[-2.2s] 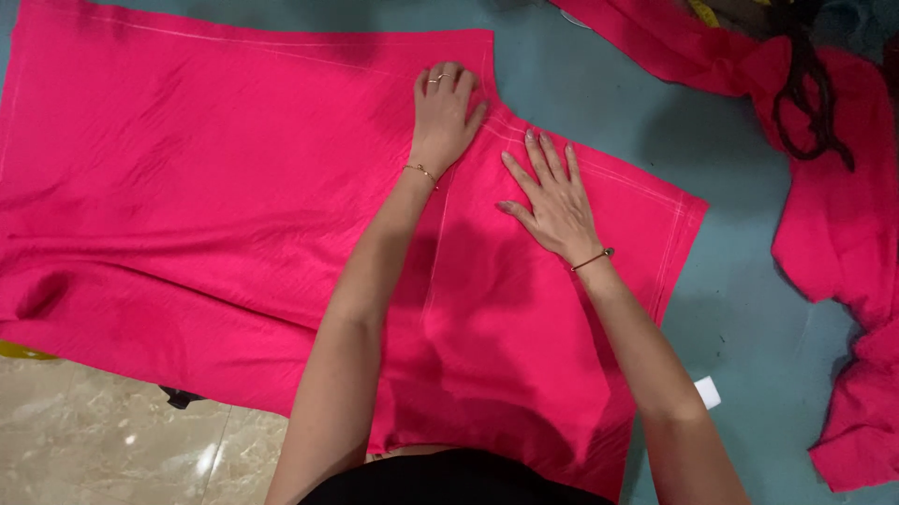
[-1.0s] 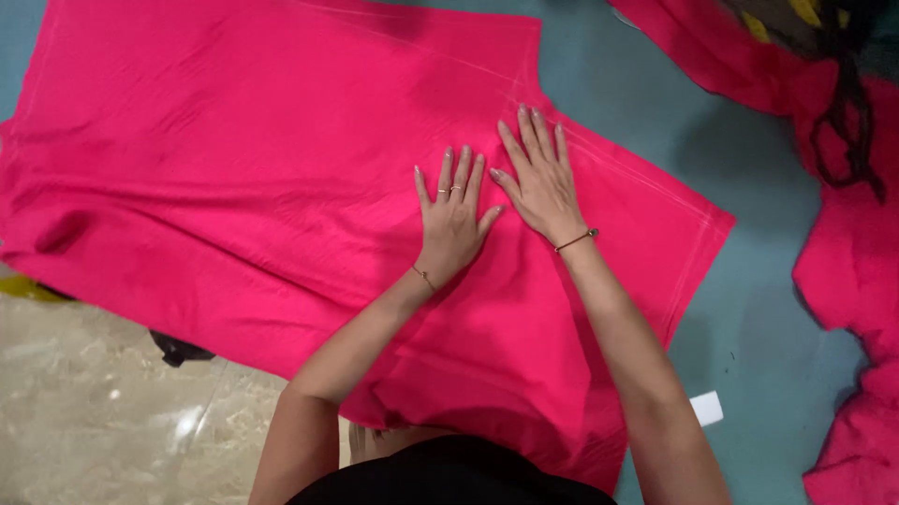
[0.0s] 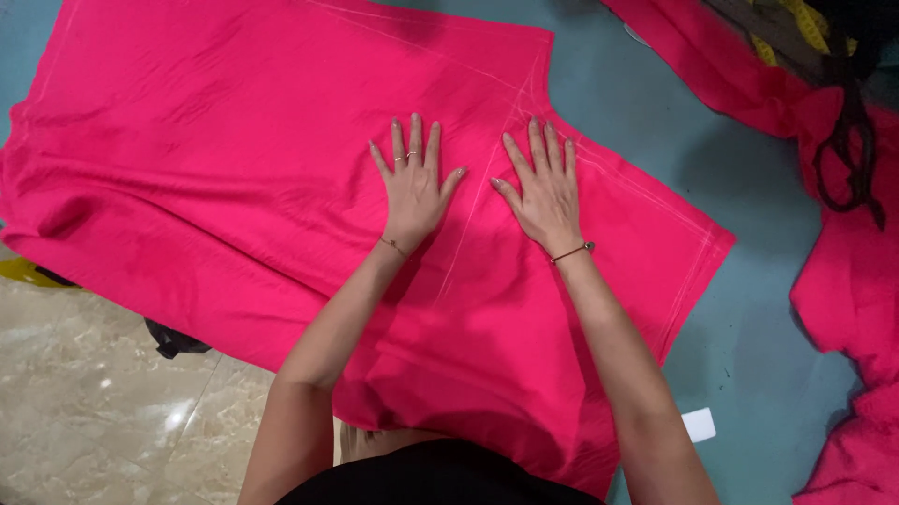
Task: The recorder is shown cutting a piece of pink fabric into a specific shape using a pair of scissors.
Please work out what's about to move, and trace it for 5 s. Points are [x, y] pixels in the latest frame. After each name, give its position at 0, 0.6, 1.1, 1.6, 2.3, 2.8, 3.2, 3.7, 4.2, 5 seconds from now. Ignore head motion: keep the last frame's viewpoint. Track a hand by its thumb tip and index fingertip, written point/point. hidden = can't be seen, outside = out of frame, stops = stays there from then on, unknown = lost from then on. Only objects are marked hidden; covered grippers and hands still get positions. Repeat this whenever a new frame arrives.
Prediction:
large pink fabric panel with chalk lines: [358, 203] [357, 204] [374, 211] [412, 226] [434, 248] [458, 189] [462, 176] [408, 158] [370, 191] [360, 174]
left hand: [465, 169]/[432, 122] [510, 142]/[516, 95] [518, 162]/[516, 108] [529, 433]/[548, 386] [512, 482]/[552, 477] [467, 456]/[480, 443] [458, 375]/[466, 368] [459, 402]/[477, 388] [424, 333]/[446, 333] [400, 280]/[414, 283]
right hand: [491, 181]/[507, 132] [492, 179]/[521, 124] [521, 180]/[550, 127] [674, 432]/[709, 410] outside [597, 443]/[591, 432] [613, 437]/[598, 414] [564, 431]/[557, 394] [586, 401]/[579, 371] [629, 380]/[624, 379]

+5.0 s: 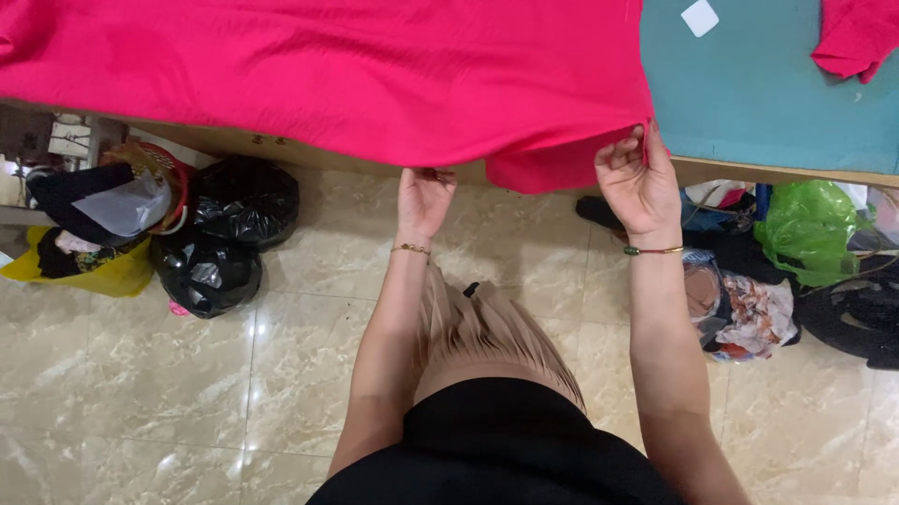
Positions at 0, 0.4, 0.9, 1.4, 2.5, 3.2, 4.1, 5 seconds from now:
large pink fabric panel with chalk lines: [323, 42] [323, 45] [351, 49] [392, 49] [408, 33] [426, 38] outside outside
left hand: [411, 155]/[424, 153] [432, 131]/[385, 106] [460, 154]/[447, 111] [385, 177]/[370, 161] [376, 239]/[361, 247] [406, 226]/[392, 229] outside outside
right hand: [658, 126]/[653, 125] [677, 97]/[672, 87] [701, 108]/[691, 100] [704, 173]/[696, 175] [627, 198]/[603, 178] [677, 212]/[683, 221] [718, 143]/[759, 124] [583, 29]/[596, 1]

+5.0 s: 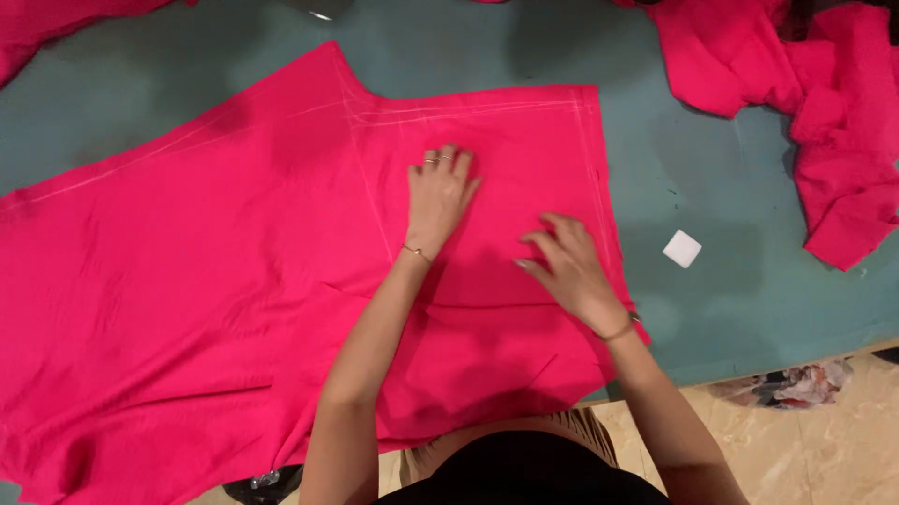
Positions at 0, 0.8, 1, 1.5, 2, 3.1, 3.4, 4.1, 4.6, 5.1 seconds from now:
large pink fabric panel with chalk lines: [288, 260] [294, 226] [300, 221] [310, 211] [298, 212] stops
left hand: [481, 183]/[470, 156] [518, 112]/[504, 84] [544, 96]/[536, 73] [571, 74]/[564, 69] [556, 145]/[553, 125] [555, 69]/[547, 33] [543, 87]/[554, 63] [550, 86]/[558, 67] [561, 70]/[553, 64] [555, 58]/[546, 58]
right hand: [520, 264]/[525, 239] [522, 258]/[525, 238] [569, 228]/[576, 212] [580, 226]/[589, 207] [556, 201]/[592, 154] [595, 192]/[607, 170] [596, 192]/[608, 171] [600, 192]/[610, 168] [596, 196]/[609, 172] [590, 200]/[603, 173]

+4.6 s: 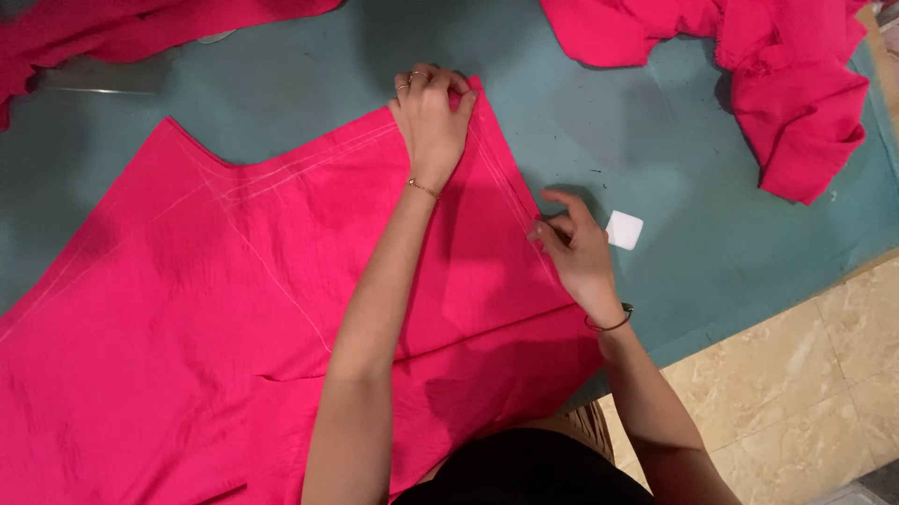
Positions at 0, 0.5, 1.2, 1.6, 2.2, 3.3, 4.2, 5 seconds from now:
left hand: [470, 94]/[460, 90] [461, 82]/[451, 84] [461, 85]/[453, 72] [487, 130]/[471, 110] [480, 124]/[467, 101] [474, 152]/[477, 128] [494, 190]/[506, 172] [498, 190]/[506, 170]
right hand: [539, 224]/[545, 194] [533, 230]/[540, 198] [529, 229]/[537, 198] [535, 227]/[542, 194] [547, 233]/[552, 206] [530, 214]/[520, 201] [550, 211]/[538, 190] [554, 213]/[538, 200]

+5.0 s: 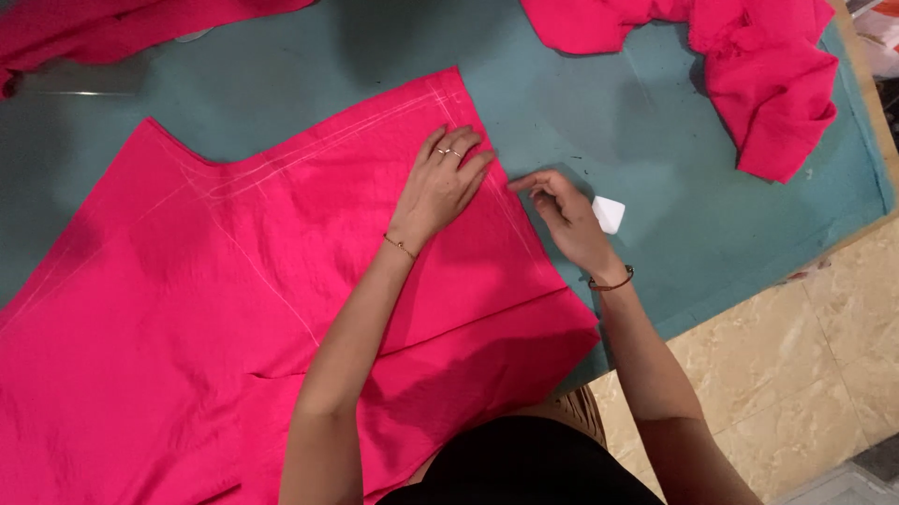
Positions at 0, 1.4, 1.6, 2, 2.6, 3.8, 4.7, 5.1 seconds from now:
large pink fabric panel with chalk lines: [214, 339] [216, 342] [215, 346] [211, 347] [247, 350] [286, 353] [289, 344] [282, 356]
left hand: [481, 174]/[488, 153] [506, 244]/[510, 197] [505, 244]/[506, 196] [486, 216]/[463, 165] [426, 200]/[400, 169] [214, 168]/[204, 162] [127, 300]/[87, 306] [24, 387]/outside
right hand: [538, 196]/[521, 183] [549, 228]/[533, 223] [551, 223]/[534, 217] [497, 165]/[485, 142] [419, 164]/[405, 138] [392, 181]/[378, 155] [229, 216]/[185, 169] [238, 206]/[202, 154]

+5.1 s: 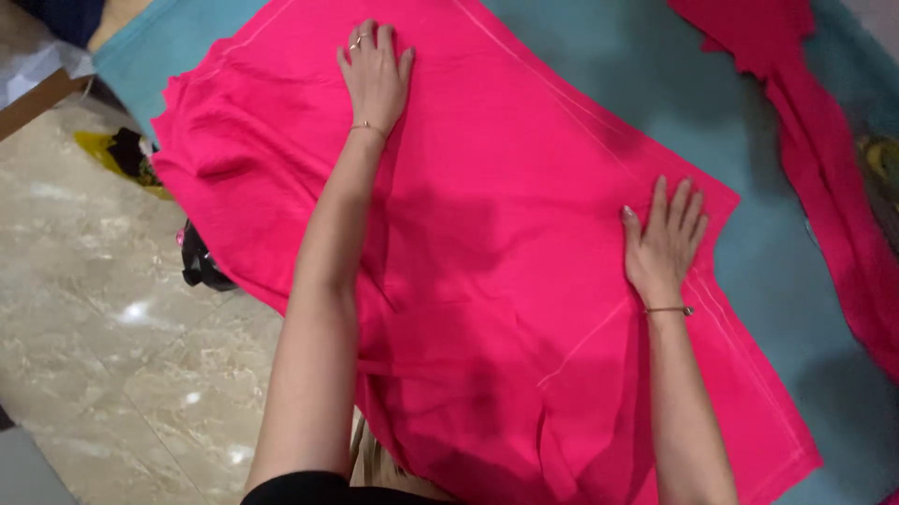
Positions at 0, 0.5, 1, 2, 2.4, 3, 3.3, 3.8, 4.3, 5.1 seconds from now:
large pink fabric panel with chalk lines: [471, 260] [472, 262] [495, 257] [517, 264] [514, 265] [521, 267] [538, 276] stops
left hand: [412, 51]/[387, 28] [398, 47]/[369, 23] [449, 57]/[433, 8] [531, 113]/[518, 71] [509, 80]/[496, 34] [525, 100]/[514, 46] [585, 225]/[597, 168] [669, 326]/[708, 282] [690, 324]/[734, 285] [697, 233]/[694, 229]
right hand: [625, 211]/[666, 178] [630, 215]/[670, 184] [634, 213]/[678, 179] [638, 213]/[682, 180] [638, 216]/[681, 183] [639, 218]/[684, 184] [635, 270]/[679, 232] [656, 354]/[704, 329] [647, 360]/[694, 334] [651, 361]/[696, 335]

